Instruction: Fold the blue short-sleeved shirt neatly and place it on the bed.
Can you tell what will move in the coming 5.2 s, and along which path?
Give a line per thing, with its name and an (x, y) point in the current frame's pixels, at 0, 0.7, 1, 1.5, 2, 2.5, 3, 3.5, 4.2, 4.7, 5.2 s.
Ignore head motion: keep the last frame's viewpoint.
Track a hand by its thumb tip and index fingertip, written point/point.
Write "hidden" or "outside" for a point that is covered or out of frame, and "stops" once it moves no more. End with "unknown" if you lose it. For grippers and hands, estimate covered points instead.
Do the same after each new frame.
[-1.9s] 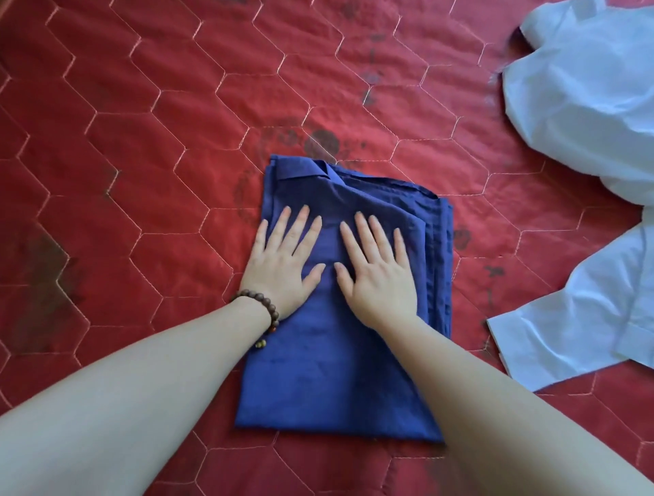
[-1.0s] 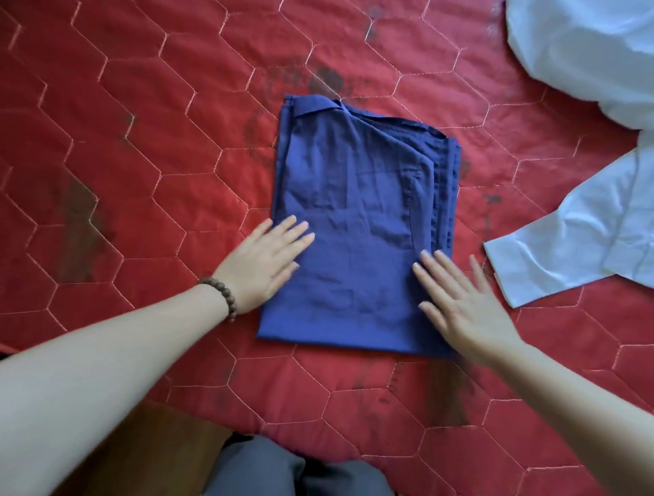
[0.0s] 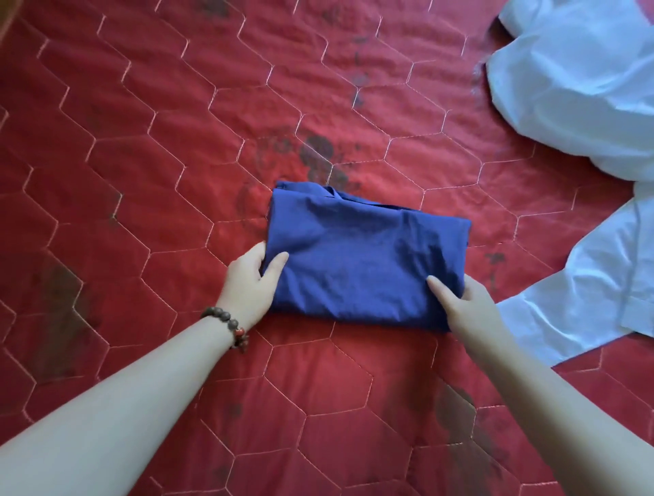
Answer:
blue short-sleeved shirt: (366, 261) (359, 252) (359, 252) (359, 252) (365, 259) (358, 369) outside outside outside outside outside
left hand: (283, 252)/(281, 258) (329, 231)/(333, 208) (331, 237)/(340, 212) (331, 236)/(321, 192) (304, 242)/(301, 209) (294, 347)/(287, 302) (444, 475)/(438, 407) outside outside outside outside
right hand: (428, 278)/(424, 282) (383, 239)/(392, 210) (343, 241)/(348, 207) (401, 243)/(420, 213) (411, 258)/(437, 231) (413, 377)/(421, 345) outside outside outside outside outside

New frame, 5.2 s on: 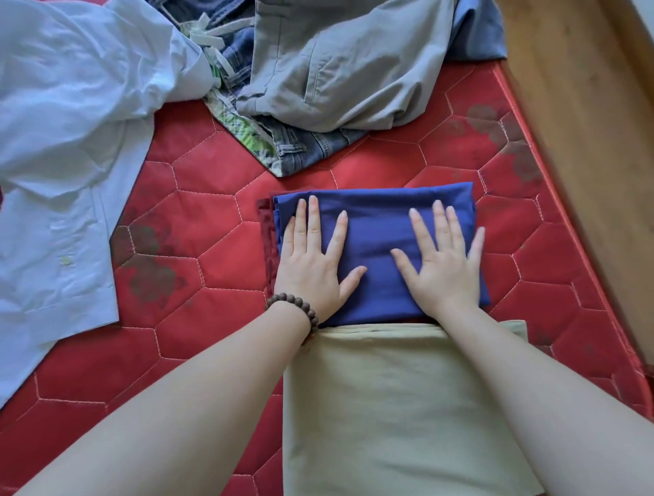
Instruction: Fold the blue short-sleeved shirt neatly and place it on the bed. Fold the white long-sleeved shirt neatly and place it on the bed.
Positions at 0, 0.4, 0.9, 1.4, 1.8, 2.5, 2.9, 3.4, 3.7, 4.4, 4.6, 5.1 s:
white long-sleeved shirt: (66, 123) (66, 123) (66, 123) (66, 123) (39, 131) outside (14, 240) outside outside hidden hidden hidden
left hand: (360, 265)/(338, 215) (346, 263)/(333, 214) (81, 389)/(57, 346) (37, 358)/outside outside outside outside outside unknown
right hand: (394, 252)/(412, 215) (401, 251)/(420, 210) (269, 346)/(258, 296) (57, 349)/(39, 281) (16, 355)/(11, 342) outside (56, 357)/(67, 339) outside unknown

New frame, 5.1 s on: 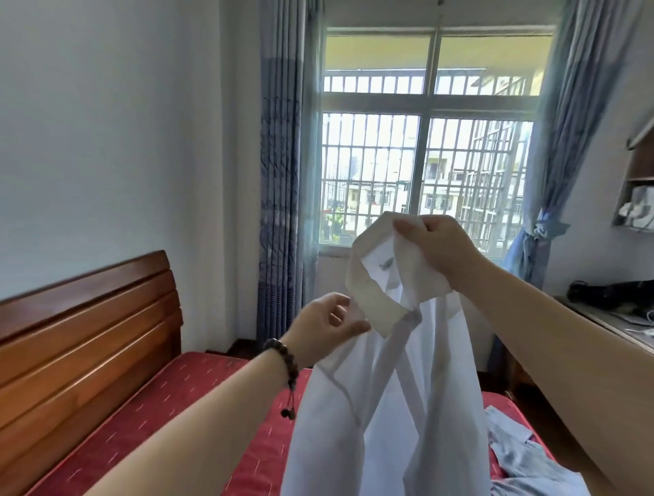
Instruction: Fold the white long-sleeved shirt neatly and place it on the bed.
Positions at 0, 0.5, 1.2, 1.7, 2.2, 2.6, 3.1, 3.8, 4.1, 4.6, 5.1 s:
white long-sleeved shirt: (388, 394) (393, 381) (309, 389) (360, 378) (372, 389) (361, 393) (344, 407) (354, 415) (376, 419) (399, 399) (367, 392)
left hand: (367, 322)/(355, 317) (356, 248)/(356, 263) (318, 248)/(290, 266) (306, 266)/(312, 284) (361, 265)/(347, 289) (383, 261)/(370, 281) (374, 295)/(363, 302) (381, 299)/(349, 306) (378, 329)/(349, 341) (393, 360)/(377, 360) (347, 280)/(329, 302)
right hand: (396, 220)/(403, 241) (451, 255)/(441, 264) (388, 291)/(394, 309) (380, 247)/(415, 257) (420, 269)/(437, 277) (391, 261)/(397, 279) (395, 260)/(391, 244) (380, 270)/(384, 264) (384, 255)/(390, 253) (414, 252)/(412, 250) (438, 256)/(440, 247)

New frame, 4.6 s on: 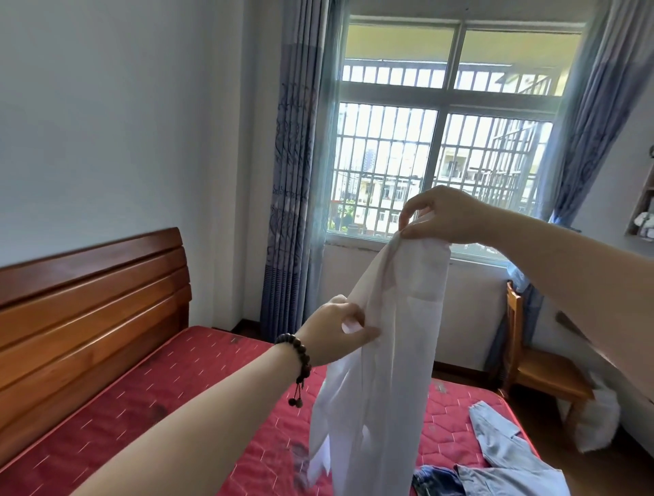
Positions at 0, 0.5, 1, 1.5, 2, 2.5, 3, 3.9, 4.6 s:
white long-sleeved shirt: (383, 373) (363, 360) (360, 382) (409, 392) (450, 427) outside hidden outside outside
left hand: (376, 331)/(362, 332) (340, 257)/(322, 275) (317, 348)/(299, 356) (370, 406)/(362, 406) (365, 403)/(367, 417) (168, 382)/(167, 388) outside outside (188, 468)/(179, 468)
right hand: (402, 234)/(399, 232) (424, 239)/(426, 232) (379, 253)/(379, 250) (402, 246)/(407, 244) (479, 240)/(484, 238) (460, 323)/(467, 321) outside outside (293, 449)/(299, 437)

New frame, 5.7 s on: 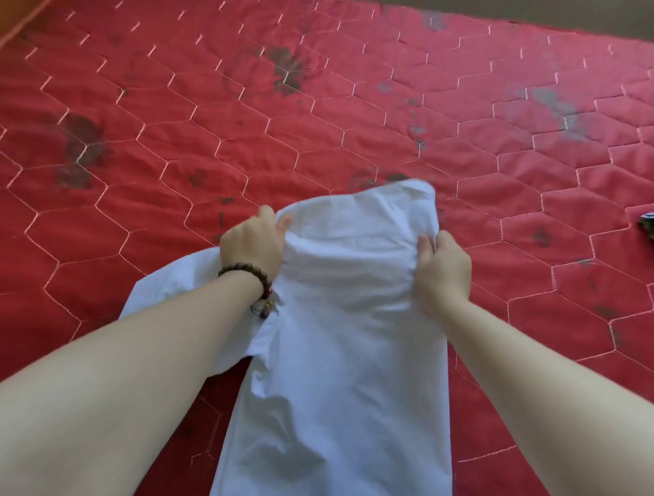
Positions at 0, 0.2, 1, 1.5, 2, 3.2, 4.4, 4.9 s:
white long-sleeved shirt: (353, 343) (338, 330) (338, 330) (338, 330) outside outside (335, 392) (335, 392)
left hand: (283, 214)/(265, 222) (310, 220)/(301, 188) (346, 354)/(348, 311) outside/(247, 452) outside outside (304, 429)/(290, 369) (303, 429)/(290, 369)
right hand: (428, 236)/(429, 255) (405, 236)/(424, 208) (347, 352)/(353, 311) outside/(321, 455) outside outside (309, 345)/(294, 315) (331, 303)/(323, 268)

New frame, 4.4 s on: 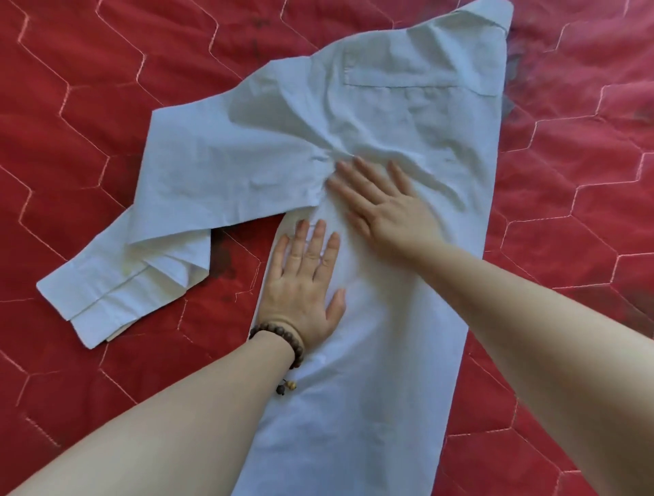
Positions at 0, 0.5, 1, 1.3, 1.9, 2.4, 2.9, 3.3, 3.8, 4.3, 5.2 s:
white long-sleeved shirt: (373, 271) (373, 271) (373, 271) (373, 271) (373, 271) (373, 271) (348, 254) (346, 238) (306, 219) (333, 248) (325, 203)
left hand: (339, 286)/(329, 232) (338, 286)/(329, 232) (338, 283)/(330, 233) (323, 337)/(326, 289) (268, 459)/(260, 392) (180, 294)/(130, 257) outside (45, 259)/(21, 213) outside (51, 203)/(21, 159) outside
right hand: (351, 210)/(337, 178) (380, 169)/(374, 128) (386, 278)/(401, 238) (366, 359)/(387, 320) outside (277, 294)/(284, 244) (236, 267)/(246, 221) (143, 249)/(119, 191) outside/(41, 175) outside (223, 140)/(270, 107)

